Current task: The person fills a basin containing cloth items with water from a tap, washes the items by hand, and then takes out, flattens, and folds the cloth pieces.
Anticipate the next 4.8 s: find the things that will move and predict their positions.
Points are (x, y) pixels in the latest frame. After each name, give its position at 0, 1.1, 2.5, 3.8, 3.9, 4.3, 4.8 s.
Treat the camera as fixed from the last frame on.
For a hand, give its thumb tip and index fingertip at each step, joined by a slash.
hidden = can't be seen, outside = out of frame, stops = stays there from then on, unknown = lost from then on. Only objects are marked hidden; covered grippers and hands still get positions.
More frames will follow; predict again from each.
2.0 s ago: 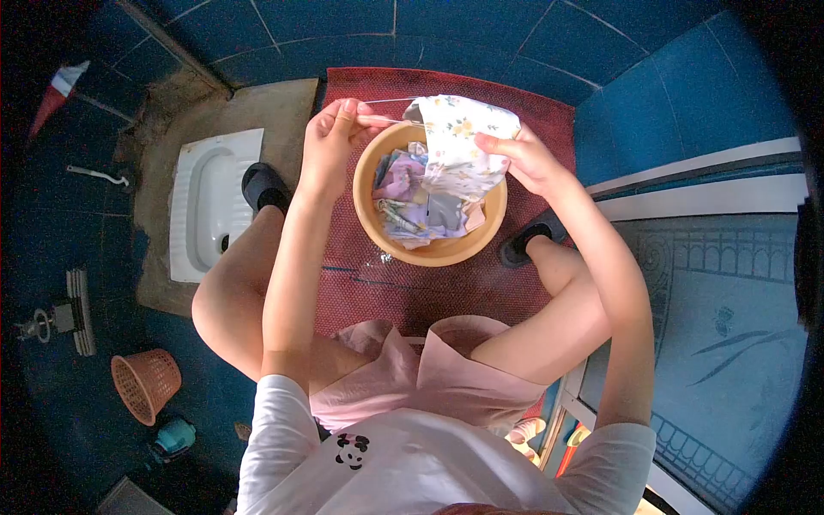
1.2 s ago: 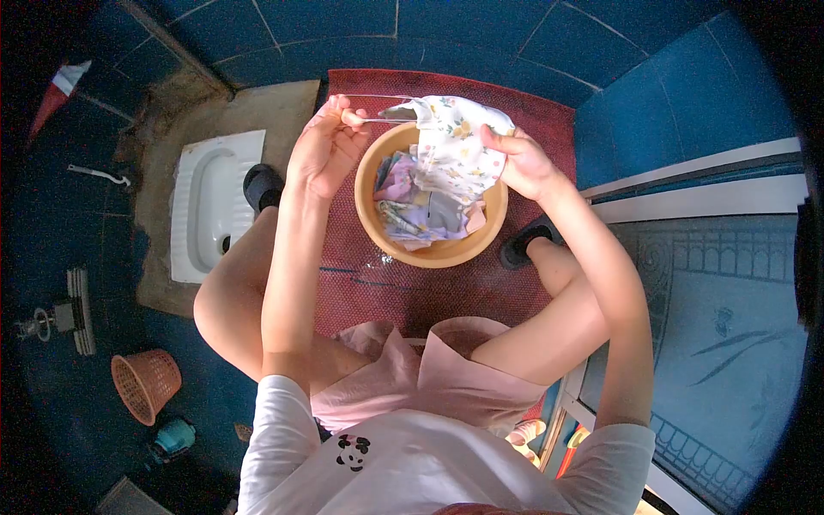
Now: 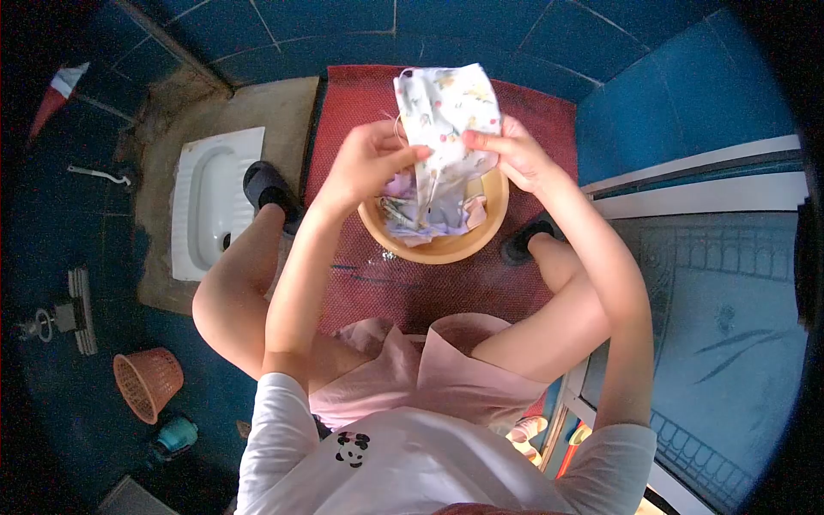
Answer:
white floral cloth: (447, 126) (462, 106) (449, 127) (442, 137) (443, 138) (445, 138) (450, 138)
left hand: (423, 158)/(425, 149) (425, 140)/(417, 127) (405, 141)/(408, 143) (406, 135)/(408, 140) (405, 138)/(403, 142) (397, 132)/(399, 136) (376, 120)/(377, 127)
right hand: (465, 139)/(453, 129) (475, 123)/(469, 113) (471, 139)/(466, 126) (455, 141)/(447, 133) (456, 138)/(450, 133) (458, 136)/(452, 132) (465, 134)/(459, 127)

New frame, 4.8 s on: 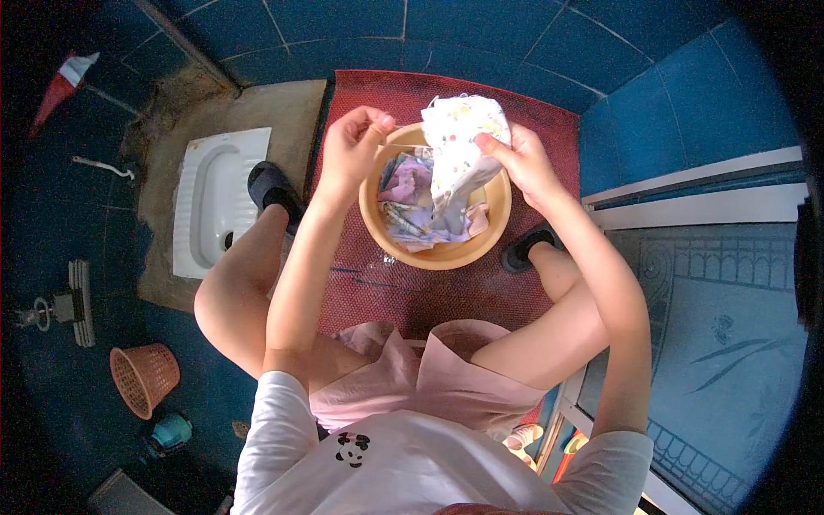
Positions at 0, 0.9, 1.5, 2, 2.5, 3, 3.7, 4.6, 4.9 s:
white floral cloth: (463, 142) (464, 138) (486, 128) (463, 141) (486, 132) (497, 136) (490, 141) stops
left hand: (394, 121)/(394, 128) (408, 135)/(409, 142) (404, 130)/(413, 132) (430, 140)/(430, 149) (389, 116)/(411, 123) (448, 164)/(455, 158) (448, 161)/(446, 157) (454, 169)/(452, 154) (448, 173)/(445, 163)
right hand: (478, 138)/(472, 132) (476, 138)/(469, 130) (503, 117)/(492, 111) (478, 137)/(468, 131) (502, 123)/(489, 118) (519, 112)/(503, 106) (510, 114)/(492, 112) (509, 114)/(492, 113) (500, 121)/(485, 121)

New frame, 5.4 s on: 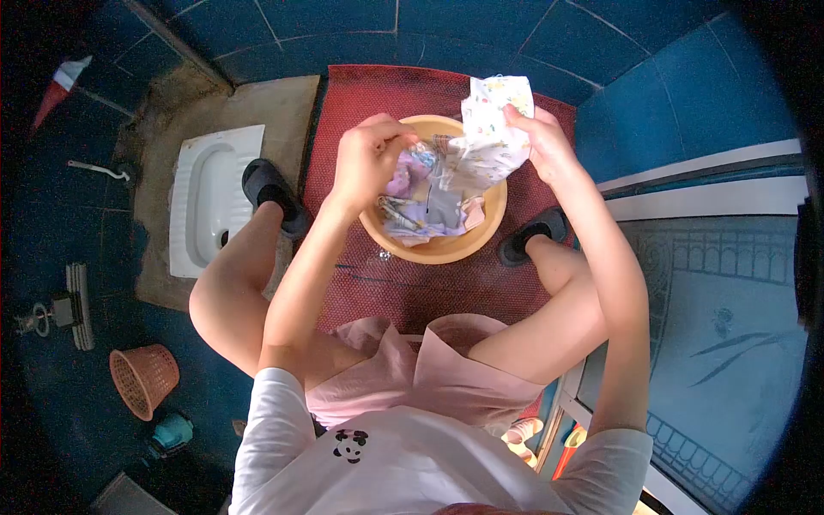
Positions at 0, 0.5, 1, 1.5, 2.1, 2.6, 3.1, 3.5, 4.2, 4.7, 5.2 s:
white floral cloth: (493, 131) (500, 133) (498, 126) (502, 133) (467, 186) (260, 398) (144, 371) (145, 357) (297, 246) (313, 339) (342, 260)
loose white threads: hidden (358, 97) (364, 99) (299, 129) (192, 202) (103, 463) hidden hidden hidden hidden hidden
left hand: (409, 142)/(414, 137) (344, 97)/(345, 95) (369, 112)/(373, 116) (390, 144)/(389, 135) (171, 179)/(174, 159) (100, 469)/(97, 464) (95, 455)/(95, 453) (101, 440)/(103, 440) (93, 408)/(92, 415) (85, 439)/(91, 424) (86, 354)/(95, 332)
right hand: (505, 108)/(496, 106) (513, 108)/(504, 103) (514, 102)/(503, 100) (513, 109)/(503, 104) (480, 153)/(469, 142) (242, 399)/(243, 370) (139, 378)/(145, 360) (138, 360)/(146, 345) (294, 243)/(307, 229) (307, 341)/(320, 316) (346, 249)/(351, 234)

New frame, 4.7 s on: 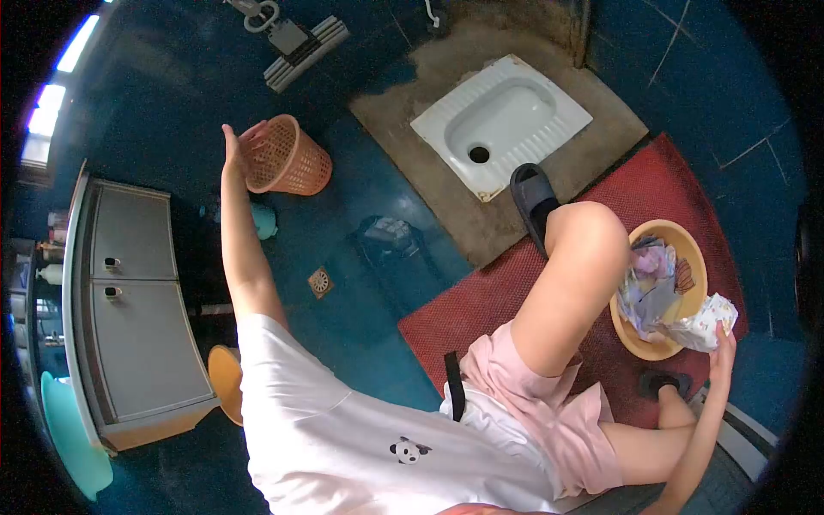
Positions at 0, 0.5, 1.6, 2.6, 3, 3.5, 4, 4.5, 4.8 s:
white floral cloth: (704, 323) (732, 301) (732, 262) hidden hidden hidden hidden hidden hidden
gray cloth: (659, 303) (659, 303) (659, 303) (653, 267) (653, 262) (687, 254) (678, 257) (667, 232) (661, 221)
white cloth with leaf stripes and red flowers: (615, 274) (615, 274) (615, 274) (615, 274) (615, 274) (615, 274) (615, 274) (615, 274) (690, 267)
left hand: (230, 124)/(266, 122) (648, 127)/(626, 119) (735, 260)/(731, 262) (722, 251)/(718, 257) (722, 261)/(721, 258) (753, 265)/(749, 267) (747, 260)/(746, 268) (732, 235)/(732, 241) (725, 223)/(726, 229)
right hand: (721, 324)/(718, 316) (743, 301)/(741, 295) (716, 287)/(716, 293) (722, 278)/(721, 266) (713, 276)/(713, 270) (744, 285)/(746, 280) (744, 284)/(746, 285) (716, 288)/(716, 286) (692, 277)/(693, 274)

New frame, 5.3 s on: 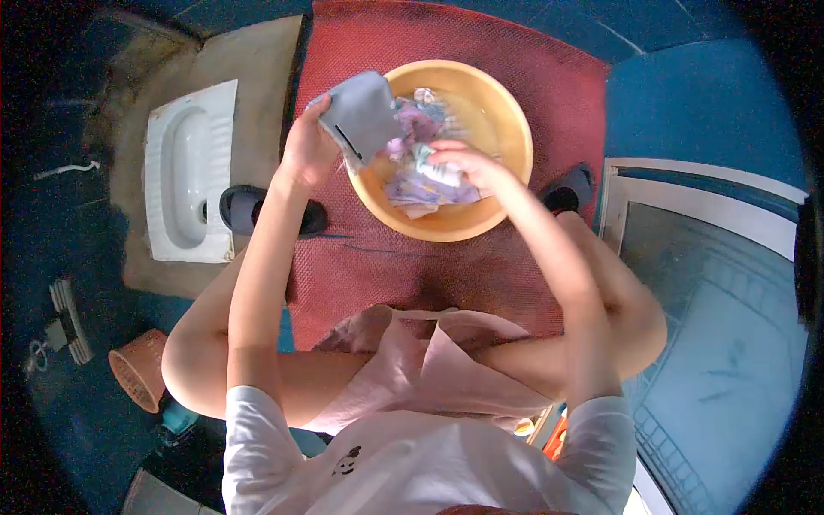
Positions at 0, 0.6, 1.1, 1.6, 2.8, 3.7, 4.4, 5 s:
gray cloth: (359, 117) (372, 209) (390, 210) (391, 207) hidden hidden hidden hidden
white cloth with leaf stripes and red flowers: (438, 165) (422, 141) (424, 150) (433, 166) (421, 177) (414, 154) (424, 154) (412, 144)
left hand: (327, 97)/(353, 90) (329, 165)/(391, 161) (391, 191)/(405, 175) (381, 184)/(395, 167) (409, 218)/(427, 197) (400, 214)/(414, 191) (420, 218)/(425, 190) (424, 226)/(421, 190)
right hand: (431, 158)/(423, 148) (427, 247)/(409, 205) (436, 199)/(425, 195) (448, 220)/(435, 201) (441, 218)/(451, 176) (483, 170)/(470, 166) (516, 131)/(526, 125) (456, 197)/(455, 187)

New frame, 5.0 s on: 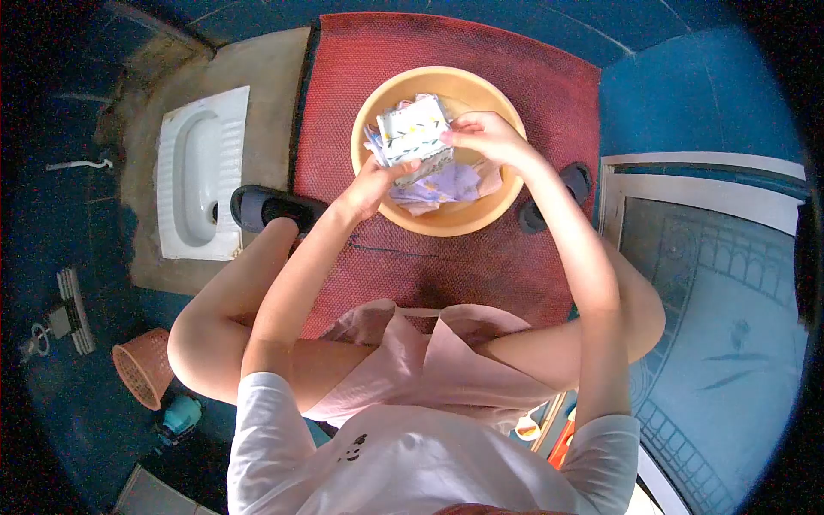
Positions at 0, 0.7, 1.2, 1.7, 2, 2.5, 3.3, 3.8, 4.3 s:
white cloth with leaf stripes and red flowers: (415, 135) (416, 140) (412, 142) (428, 146) (426, 145) (423, 148) (436, 150) (434, 151) (406, 155)
left hand: (418, 164)/(416, 141) (396, 138)/(413, 133) (392, 143)/(409, 136) (406, 145)/(417, 138) (408, 144)/(417, 136) (399, 143)/(408, 137) (412, 149)/(418, 143) (414, 149)/(414, 143) (375, 153)/(387, 148)
right hand: (442, 137)/(443, 136) (454, 125)/(450, 125) (454, 130)/(451, 134) (468, 118)/(465, 122) (476, 105)/(475, 110) (460, 110)/(451, 112) (471, 115)/(462, 112) (476, 108)/(476, 114) (533, 102)/(521, 113)

